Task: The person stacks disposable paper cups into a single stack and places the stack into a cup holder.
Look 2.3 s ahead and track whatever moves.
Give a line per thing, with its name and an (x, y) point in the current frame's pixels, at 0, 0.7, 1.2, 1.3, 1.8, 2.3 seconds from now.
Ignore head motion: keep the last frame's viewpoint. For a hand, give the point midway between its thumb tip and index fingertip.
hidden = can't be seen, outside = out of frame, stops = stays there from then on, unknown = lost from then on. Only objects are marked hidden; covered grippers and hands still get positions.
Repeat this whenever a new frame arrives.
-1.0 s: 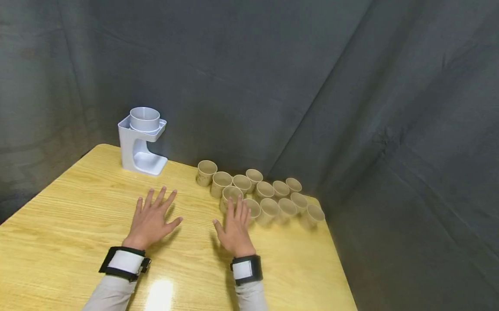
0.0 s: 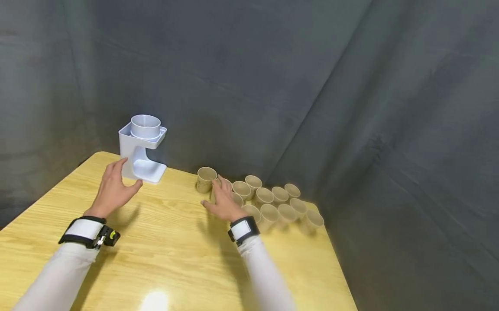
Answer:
left hand: (130, 171) (128, 160) (125, 153) stops
right hand: (208, 190) (201, 177) (197, 177) stops

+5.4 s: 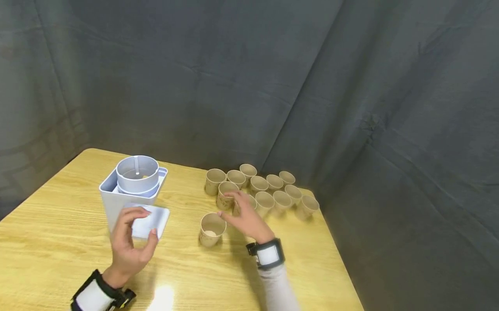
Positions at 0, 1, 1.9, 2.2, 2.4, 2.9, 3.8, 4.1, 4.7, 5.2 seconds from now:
brown paper cup: (247, 205) (242, 207) (244, 205) (246, 202) (242, 199) (225, 211) (212, 221) (210, 222) (208, 226) (208, 227)
left hand: (150, 223) (220, 234) stops
right hand: (222, 205) (241, 202) (244, 200) (246, 197) (242, 196) (227, 205) (211, 219) (208, 220) (203, 226) (204, 224)

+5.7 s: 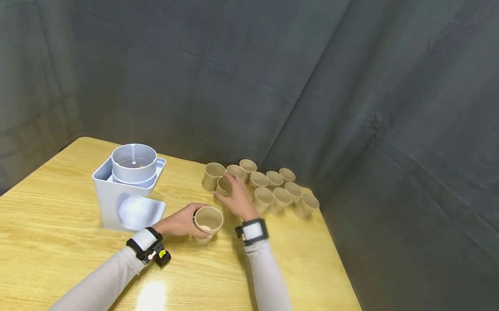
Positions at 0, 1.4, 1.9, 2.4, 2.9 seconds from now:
brown paper cup: (225, 189) (225, 202) (228, 209) (234, 200) (238, 193)
right hand: (219, 185) (222, 198) (223, 206) (231, 197) (234, 191)

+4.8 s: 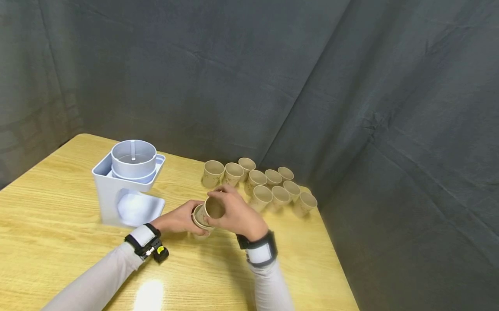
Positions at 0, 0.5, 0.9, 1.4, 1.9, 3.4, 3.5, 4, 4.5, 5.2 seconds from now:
brown paper cup: (213, 173) (213, 173) (213, 173) (213, 173) (213, 173) (209, 173) (209, 173) (208, 175) (210, 183) (211, 194)
right hand: (208, 208) (206, 209) (203, 211) (201, 217) (200, 217) (207, 169) (207, 169) (206, 174) (208, 183) (212, 199)

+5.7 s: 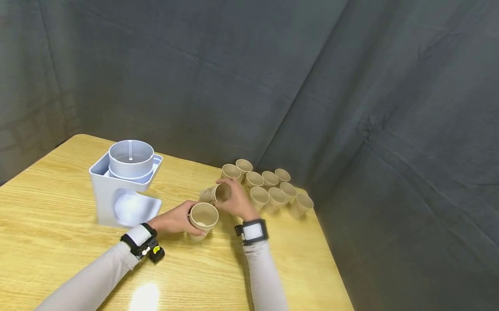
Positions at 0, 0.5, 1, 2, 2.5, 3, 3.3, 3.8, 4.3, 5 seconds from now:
brown paper cup: (215, 194) (224, 188) (219, 193) (212, 206) (210, 209) (208, 211) (206, 212) (205, 213) stops
right hand: (216, 194) (225, 184) (222, 188) (210, 203) (205, 209) (203, 211) (201, 211) (199, 213) (197, 216) (223, 195)

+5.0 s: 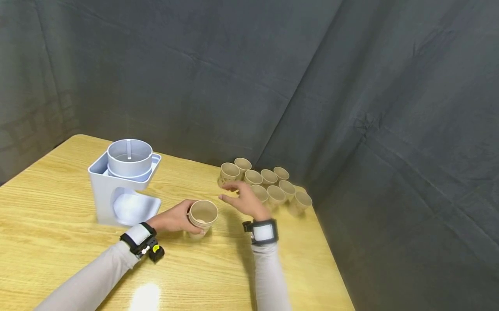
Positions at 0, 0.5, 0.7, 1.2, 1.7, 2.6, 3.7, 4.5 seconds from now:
brown paper cup: (260, 194) (253, 198) (253, 198) (252, 200) (250, 203) (244, 210) (236, 195) (213, 205)
right hand: (222, 193) (248, 190) (249, 192) (252, 196) (249, 201) (242, 203) (240, 185) (217, 194)

